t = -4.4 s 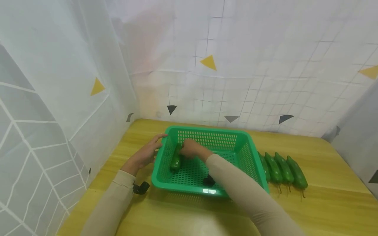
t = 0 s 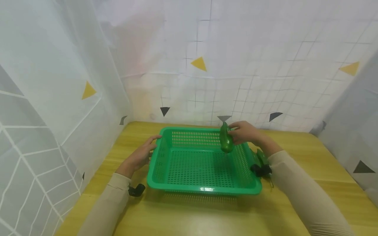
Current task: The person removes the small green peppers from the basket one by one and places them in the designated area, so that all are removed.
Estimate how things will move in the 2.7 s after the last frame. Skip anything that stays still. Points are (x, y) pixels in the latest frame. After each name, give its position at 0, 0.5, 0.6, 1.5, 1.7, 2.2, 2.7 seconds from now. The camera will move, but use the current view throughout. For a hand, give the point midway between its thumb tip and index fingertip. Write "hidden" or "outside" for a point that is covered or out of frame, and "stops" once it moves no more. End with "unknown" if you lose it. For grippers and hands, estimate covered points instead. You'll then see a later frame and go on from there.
small green pepper: (226, 139) (238, 138) (240, 139) (257, 143) (262, 146) (274, 154) (283, 159)
right hand: (232, 131) (244, 131) (245, 132) (261, 134) (266, 138) (280, 145) (289, 150)

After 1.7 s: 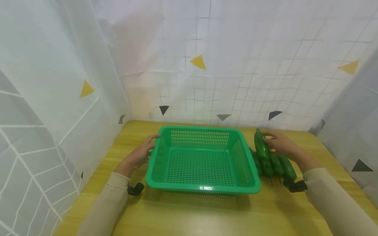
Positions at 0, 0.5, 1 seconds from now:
small green pepper: (261, 145) (273, 153) (282, 158)
right hand: (265, 137) (279, 144) (288, 149)

